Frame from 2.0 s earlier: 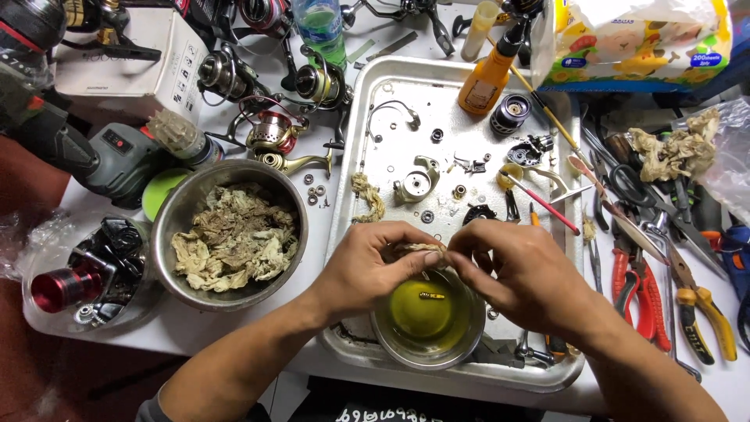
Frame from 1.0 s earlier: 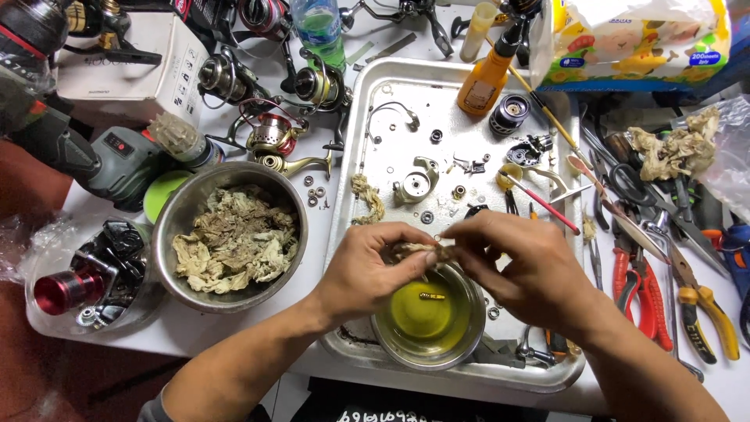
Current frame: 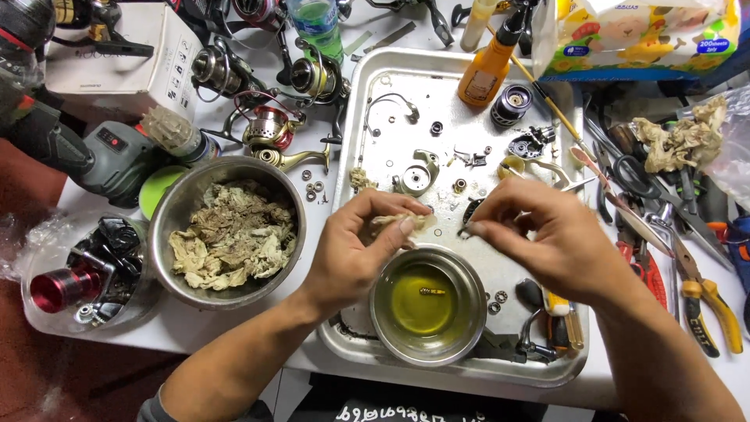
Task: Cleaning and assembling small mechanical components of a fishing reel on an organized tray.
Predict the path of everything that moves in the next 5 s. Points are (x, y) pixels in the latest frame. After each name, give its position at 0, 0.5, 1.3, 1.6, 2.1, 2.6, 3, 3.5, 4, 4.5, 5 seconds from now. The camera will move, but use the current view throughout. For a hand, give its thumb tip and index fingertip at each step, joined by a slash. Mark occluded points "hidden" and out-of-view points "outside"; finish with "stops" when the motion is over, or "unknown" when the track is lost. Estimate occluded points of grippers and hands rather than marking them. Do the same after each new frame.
small steel bowl of yellow liquid: (428, 306) (428, 306) (428, 306) (428, 306) (428, 306) (428, 303) (398, 301) (387, 299) (406, 298) (420, 300) (420, 300)
small crumpled tissue: (401, 223) (397, 221) (386, 224) (387, 221) hidden hidden hidden hidden hidden (389, 237) (406, 251)
black ring: hidden hidden hidden hidden hidden hidden (458, 254) (454, 256) (439, 264) (421, 275) (421, 275)
left hand: (412, 226)/(411, 221) (411, 222)/(409, 211) (403, 214)/(408, 194) (401, 218)/(408, 199) (408, 247)/(428, 240) (413, 264)/(404, 248) (387, 259)/(374, 248) (374, 249)/(364, 245) (396, 250)/(385, 245) (398, 240)/(424, 200) (415, 260)/(414, 166)
right hand: (474, 233)/(474, 232) (427, 278)/(431, 269) (435, 289)/(435, 291) (434, 283)/(445, 289) (473, 271)/(467, 257) (480, 267)/(480, 253) (477, 250)/(482, 241) (463, 269)/(470, 254) (431, 278)/(432, 256) (443, 262)/(451, 244) (430, 258)/(434, 249)

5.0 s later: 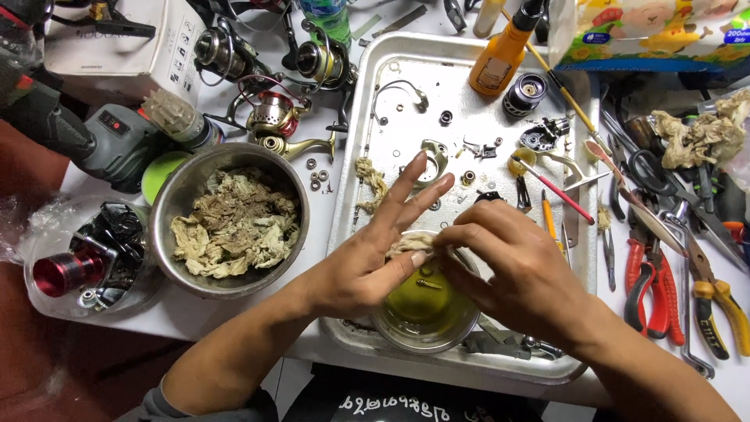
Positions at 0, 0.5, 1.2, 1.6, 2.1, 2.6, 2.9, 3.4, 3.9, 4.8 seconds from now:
small crumpled tissue: (410, 246) (431, 258) (447, 241) (439, 239) (449, 244) (447, 245) (451, 247) (505, 220) hidden hidden
left hand: (420, 255)/(421, 158) (428, 255)/(443, 222) (432, 256)/(436, 235) (425, 247)/(433, 226) (430, 257)/(439, 241) (416, 264)/(427, 250) (431, 259)/(435, 248) (416, 227)/(419, 205) (416, 224)/(417, 215) (411, 219)/(408, 207)
right hand: (435, 254)/(439, 244) (431, 273)/(430, 257) (455, 243)/(457, 220) (462, 260)/(458, 227) (460, 254)/(453, 222) (467, 260)/(461, 234) (455, 260)/(457, 223) (511, 221)/(508, 208) (474, 256)/(462, 237) (423, 280)/(429, 273)

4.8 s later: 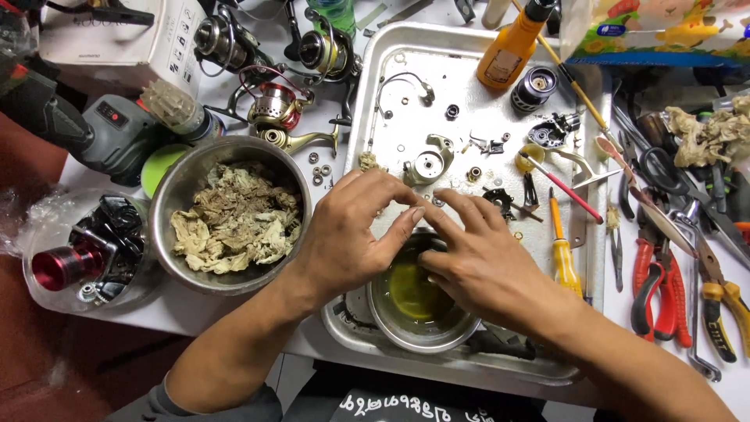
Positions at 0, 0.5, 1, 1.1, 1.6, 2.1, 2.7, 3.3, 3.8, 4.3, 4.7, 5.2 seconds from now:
round silver washer: (438, 200) (438, 200) (438, 200) (438, 200) (436, 203) (446, 233) (435, 241) (395, 285) stops
left hand: (418, 216)/(415, 204) (419, 214)/(413, 203) (417, 215)/(410, 201) (416, 214)/(409, 201) (413, 212)/(414, 204) (439, 244)/(437, 219) (425, 244)/(433, 208) (404, 214)/(404, 186) stops
right hand: (428, 278)/(434, 270) (444, 269)/(462, 255) (452, 205)/(461, 190) (446, 200)/(455, 184) (441, 217)/(449, 198) (452, 227)/(454, 235) (446, 246)/(451, 245) (434, 238)/(445, 226) (426, 196)/(442, 199) (436, 192)/(441, 196) (423, 199)/(444, 200) (423, 206)/(440, 195)

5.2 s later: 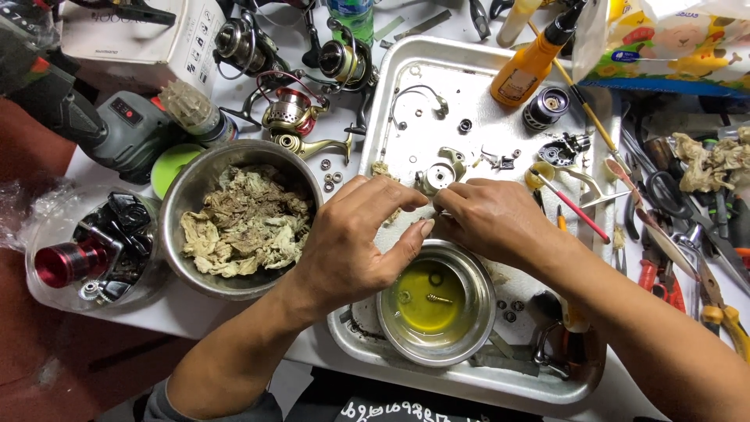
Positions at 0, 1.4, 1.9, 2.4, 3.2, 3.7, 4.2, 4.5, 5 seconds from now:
twisted stained tissue: (380, 169) (380, 169) (380, 169) (380, 169) (380, 169) (380, 169) (380, 169) (380, 169) (407, 202)
left hand: (425, 227)/(424, 204) (460, 271)/(460, 266) (461, 274)/(458, 273) (436, 231)/(438, 224) (430, 225)/(430, 218) (431, 232)/(429, 222) (435, 232)/(431, 219) (407, 203)/(404, 169) (391, 205)/(390, 197)
right hand: (433, 218)/(451, 209) (472, 260)/(468, 265) (468, 270)/(466, 273) (442, 274)/(452, 273) (446, 293)/(446, 280) (448, 305)/(442, 295) (483, 292)/(483, 271) (553, 223)/(559, 204) (559, 232)/(566, 223)

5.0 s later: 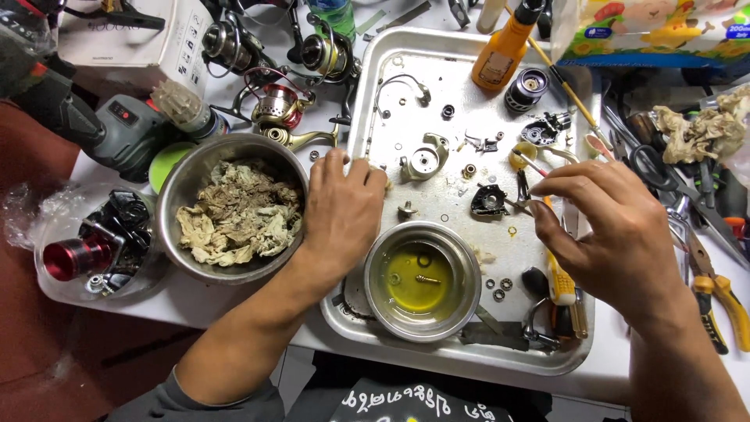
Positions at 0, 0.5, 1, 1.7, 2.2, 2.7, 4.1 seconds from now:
twisted stained tissue: (386, 183) (439, 214) (435, 221) (459, 208) (468, 206) (475, 201) (458, 229)
left hand: (377, 191)/(376, 184) (429, 226)/(436, 211) (425, 230)/(418, 223) (430, 241)/(438, 187) (441, 249)/(451, 204) (438, 238)/(445, 199) (440, 238)/(447, 220)
right hand: (531, 204)/(537, 194) (443, 222)/(452, 206) (436, 225)/(440, 220) (466, 213)/(467, 185) (463, 218)/(454, 200) (475, 227)/(482, 213) (468, 249)/(463, 229)

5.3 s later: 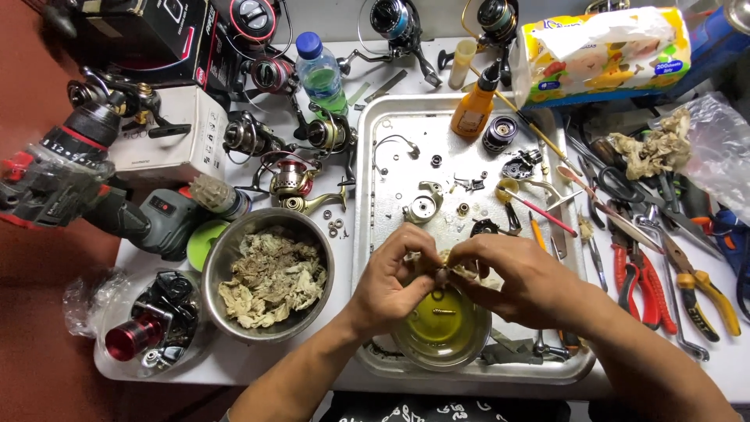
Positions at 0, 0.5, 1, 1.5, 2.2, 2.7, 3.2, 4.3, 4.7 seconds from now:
twisted stained tissue: (466, 268) (470, 261) (464, 271) (450, 284) (426, 291) (454, 245) (396, 241) (387, 234) (387, 234)
left hand: (440, 275)/(441, 261) (453, 277)/(450, 266) (432, 271)/(437, 263) (452, 294)/(438, 290) (454, 373)/(437, 271) (404, 278)/(386, 232) (404, 257)/(395, 231) (446, 303)/(443, 277) (451, 330)/(447, 306)
right hand: (461, 280)/(448, 262) (461, 270)/(457, 256) (458, 278)/(453, 257) (455, 292)/(446, 272) (442, 296)/(430, 289) (456, 257)/(446, 247) (415, 254)/(404, 239) (597, 157)/(603, 155) (607, 226)/(622, 223)

